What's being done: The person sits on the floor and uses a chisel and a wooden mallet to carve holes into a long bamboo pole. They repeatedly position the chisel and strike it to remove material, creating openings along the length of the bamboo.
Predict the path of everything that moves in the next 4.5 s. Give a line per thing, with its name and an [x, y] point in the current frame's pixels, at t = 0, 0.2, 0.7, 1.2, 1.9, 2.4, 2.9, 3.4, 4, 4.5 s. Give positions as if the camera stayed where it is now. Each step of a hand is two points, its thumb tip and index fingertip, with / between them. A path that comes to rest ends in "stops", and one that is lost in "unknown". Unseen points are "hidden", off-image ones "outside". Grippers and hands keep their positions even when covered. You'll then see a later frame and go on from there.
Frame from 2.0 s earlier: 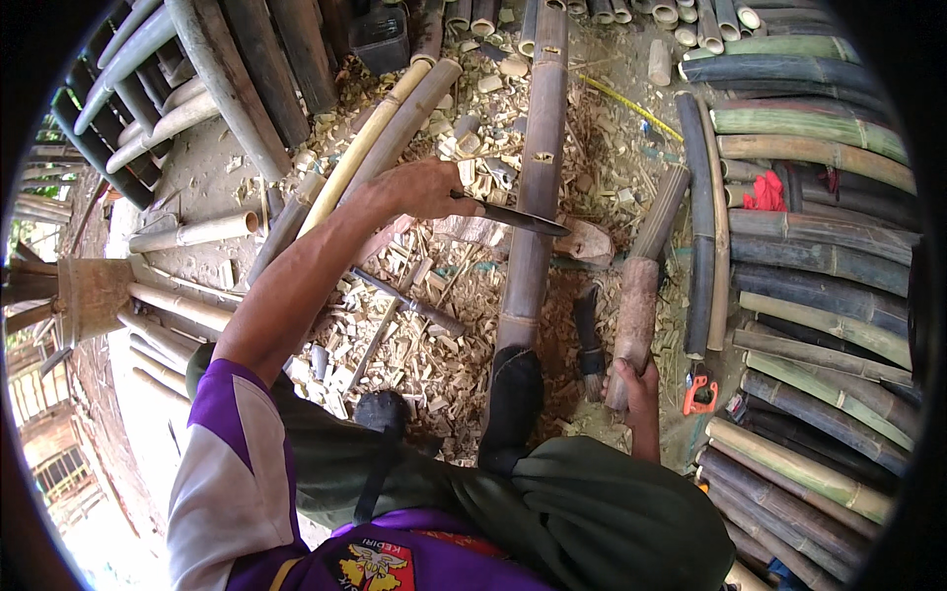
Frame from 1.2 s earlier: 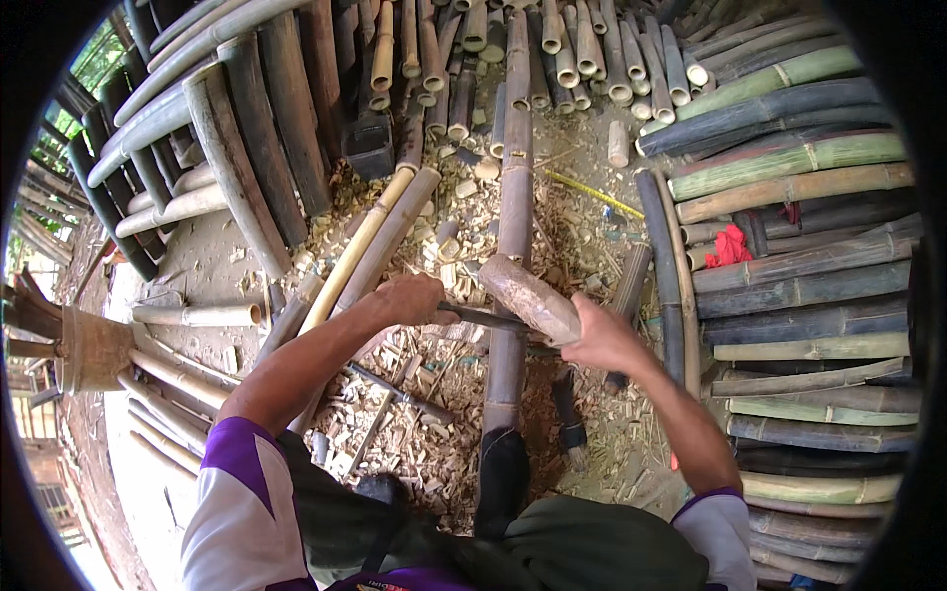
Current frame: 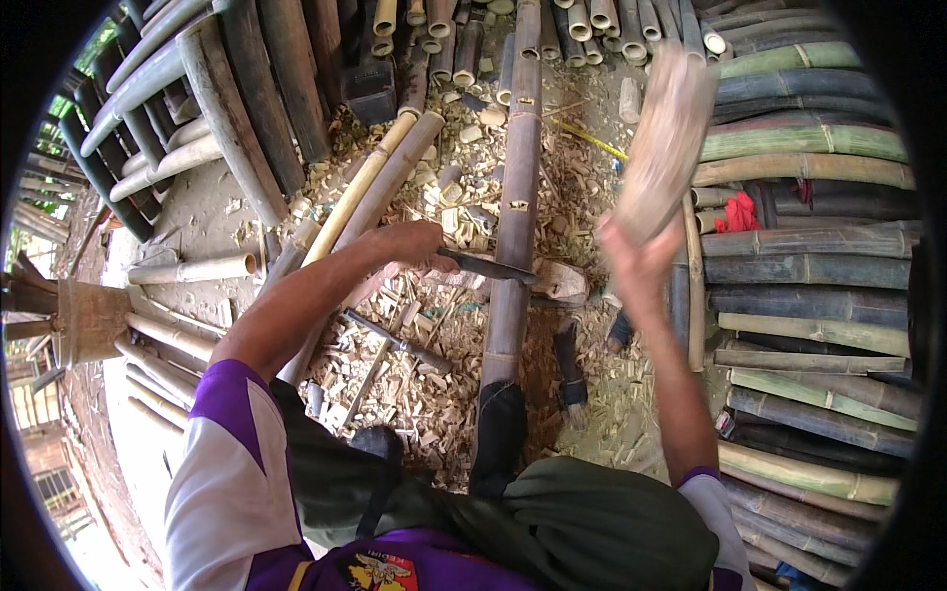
wooden mallet: [660, 155] [535, 245] [530, 241] [609, 303] [606, 308] [582, 306] [500, 385] [519, 331] [517, 326] [520, 394]
long knife with black handle: [462, 260] [454, 264] [457, 271] [459, 266] [447, 318] [449, 316] [448, 315] [446, 311] stops
left hand: [456, 275]/[423, 266] [452, 278]/[424, 273] [443, 285]/[431, 288] [438, 272]/[427, 259] [427, 321]/[418, 308] [420, 313]/[416, 310] [416, 314]/[411, 313] [413, 308]/[413, 304] stops
right hand: [608, 219]/[641, 188] [571, 302]/[573, 260] [552, 308]/[570, 251] [598, 347]/[601, 339] [593, 353]/[602, 343] [585, 360]/[601, 325] [556, 346]/[549, 336] [577, 307]/[566, 297] [573, 301]/[564, 292] [564, 319]/[551, 315]

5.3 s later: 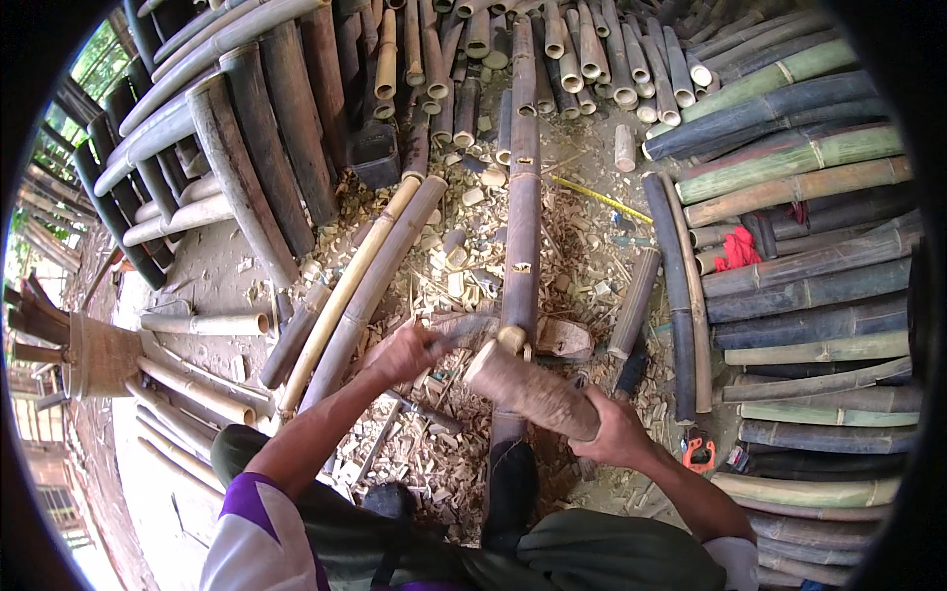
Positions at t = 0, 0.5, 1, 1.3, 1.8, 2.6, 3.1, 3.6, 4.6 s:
wooden mallet: [536, 394] [599, 338] [540, 324] [523, 319] [520, 319] [531, 340] [489, 447] [530, 387] [591, 274]
long knife with black handle: [447, 337] [474, 335] [469, 335] [470, 335] [467, 337] [444, 370] [434, 336] [463, 368] [438, 273]
left hand: [453, 344]/[444, 349] [470, 340]/[437, 339] [464, 343]/[434, 338] [467, 343]/[432, 338] [464, 346]/[433, 347] [422, 369]/[416, 366] [433, 346]/[423, 347] [438, 366]/[436, 359] [438, 322]/[433, 296]
right hand: [571, 442]/[581, 403] [606, 397]/[611, 359] [574, 368]/[584, 321] [554, 370]/[564, 334] [549, 370]/[557, 332] [562, 388]/[573, 351] [542, 423]/[538, 404] [583, 371]/[575, 354] [598, 320]/[615, 305]

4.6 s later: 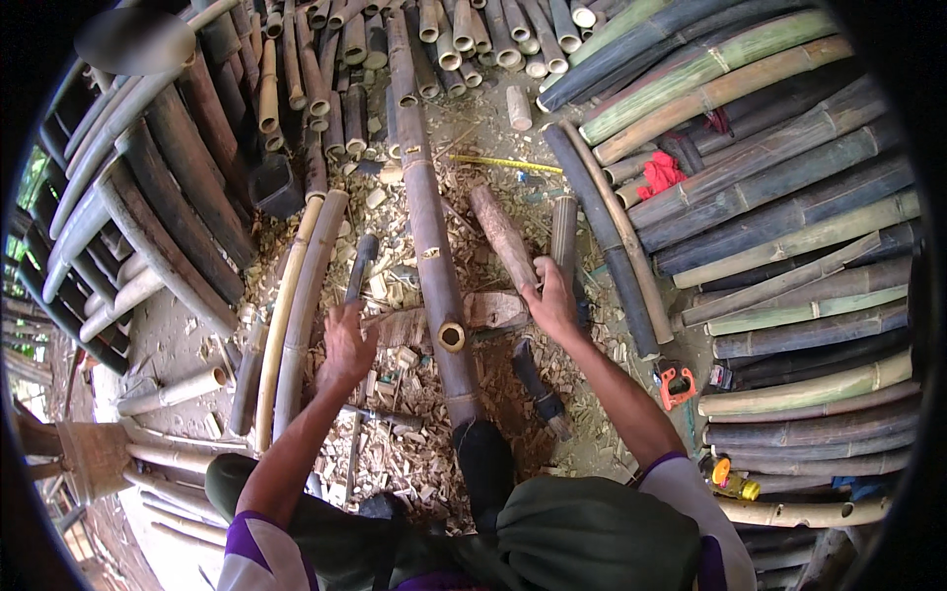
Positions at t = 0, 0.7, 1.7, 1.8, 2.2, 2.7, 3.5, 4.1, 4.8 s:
long knife with black handle: [357, 281] [346, 314] stops
curved carving knife with wrapped handle: [539, 390] [539, 405] [519, 297] [499, 281] [493, 331] [516, 394] [520, 391] [510, 386] [458, 402]
left hand: [371, 327]/[360, 305] [509, 417]/[518, 392] [508, 322]/[503, 259] [499, 312]/[464, 254] [532, 356]/[513, 286] [491, 355]/[468, 309] [485, 375]/[456, 381] [483, 375]/[452, 382] [448, 461]/[424, 432]
right hand: [525, 282]/[539, 262] [537, 389]/[532, 386] [500, 315]/[491, 298] [492, 308]/[478, 296] [521, 347]/[513, 332] [503, 378]/[504, 380] [521, 340]/[506, 371] [506, 333]/[493, 366] [474, 366]/[460, 385]

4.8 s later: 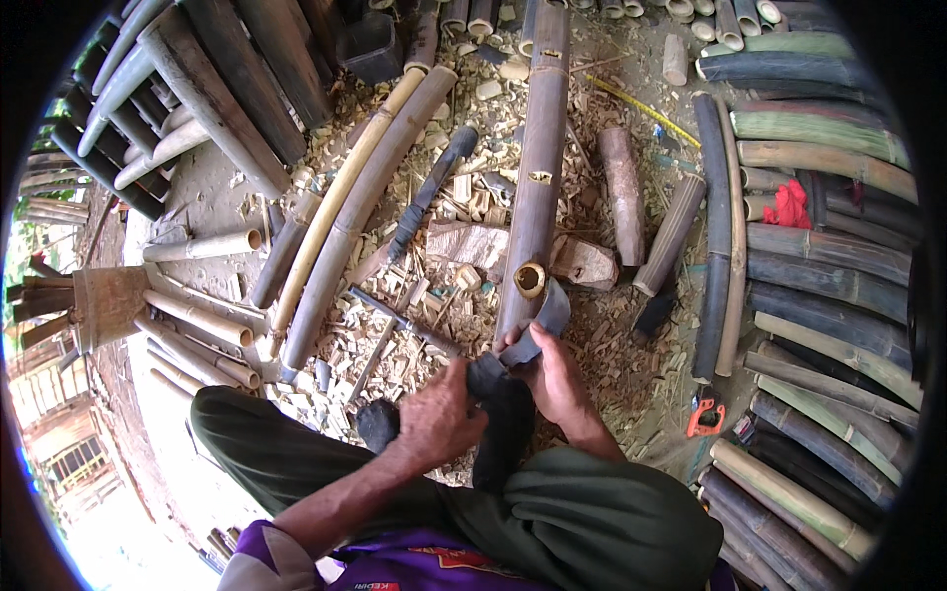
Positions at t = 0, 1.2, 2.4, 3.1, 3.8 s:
curved carving knife with wrapped handle: [511, 355] [468, 334] [573, 325] [576, 294] [566, 287]
left hand: [474, 411]/[461, 371] [456, 369]/[435, 356] [583, 363]/[633, 334] [599, 327]/[649, 293] [610, 314]/[624, 223]
right hand: [543, 322]/[519, 336] [493, 299]/[481, 310] [572, 346]/[579, 327] [599, 282]/[602, 274] [604, 302]/[594, 272]

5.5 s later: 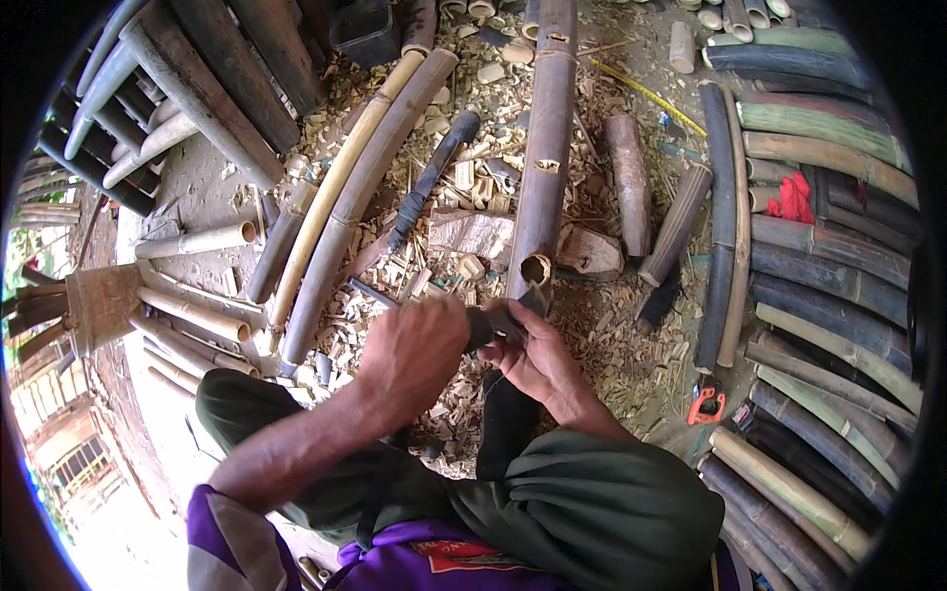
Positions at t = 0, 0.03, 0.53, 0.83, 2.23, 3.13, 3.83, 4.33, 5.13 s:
curved carving knife with wrapped handle: [491, 322] [494, 319] [532, 353] [501, 352] [579, 341] stops
thin tan bamboo pole: [743, 225] [743, 225] [743, 225] [743, 225] [743, 225] [611, 207] [739, 362] [787, 206] [736, 245]
left hand: [447, 343]/[441, 327] [445, 328]/[439, 321] [544, 401]/[513, 385] [510, 401]/[484, 377] [531, 339]/[521, 326] [606, 230]/[644, 214] [705, 395]/[722, 371] [620, 328]/[620, 268] [477, 239]/[481, 209]
right hand: [521, 302]/[496, 309] [521, 297]/[493, 302] [531, 313]/[530, 339] [514, 310]/[507, 332] [623, 304]/[646, 298] [699, 398]/[711, 375] [575, 302]/[596, 273] [708, 318]/[717, 315] [508, 359]/[542, 356]

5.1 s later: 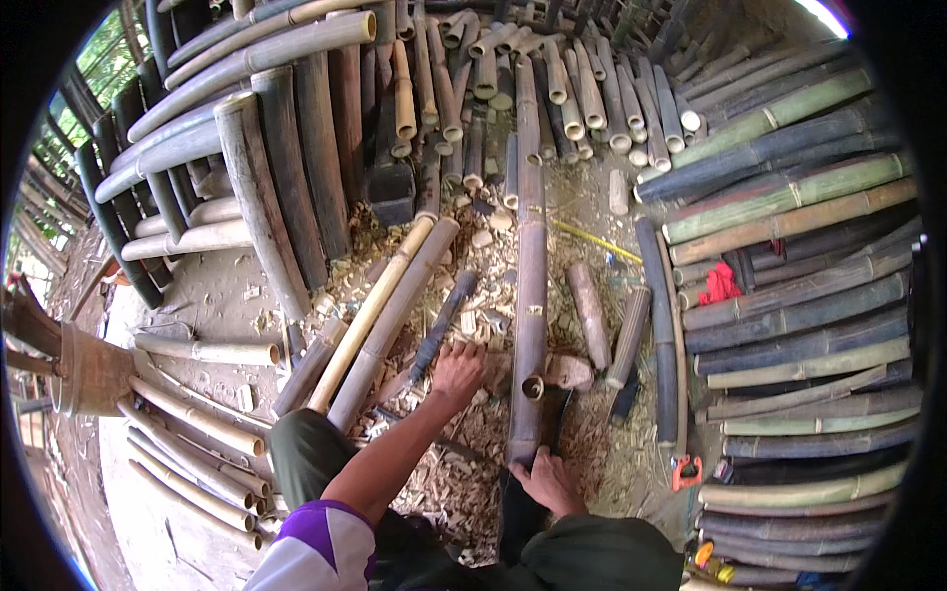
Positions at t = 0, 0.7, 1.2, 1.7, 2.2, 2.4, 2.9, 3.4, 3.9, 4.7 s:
long dark bamboo pole with holes: [531, 310] [531, 277] [528, 285] [531, 285] [531, 285] [536, 268] [531, 263] [535, 265] [535, 274] [535, 274]
metal chisel with wooden handle: [441, 442] [441, 442] [441, 442] [441, 442] [441, 442] [441, 442] [439, 430] [449, 395] [471, 307] [586, 327]
left hand: [476, 374]/[478, 349] [481, 375]/[482, 360] [482, 374]/[482, 366] [482, 375]/[488, 348] [472, 383]/[473, 354] [457, 439]/[470, 413] [443, 449]/[460, 432] [461, 375]/[452, 365] [445, 283]/[459, 289] [595, 326]/[593, 323]
right hand: [513, 464]/[540, 459] [521, 378]/[554, 380] [516, 396]/[548, 397] [558, 441]/[572, 429] [550, 409]/[565, 414] [507, 421]/[537, 407] [502, 421]/[524, 398] [505, 418]/[525, 405] [580, 331]/[602, 304] [586, 330]/[598, 318]

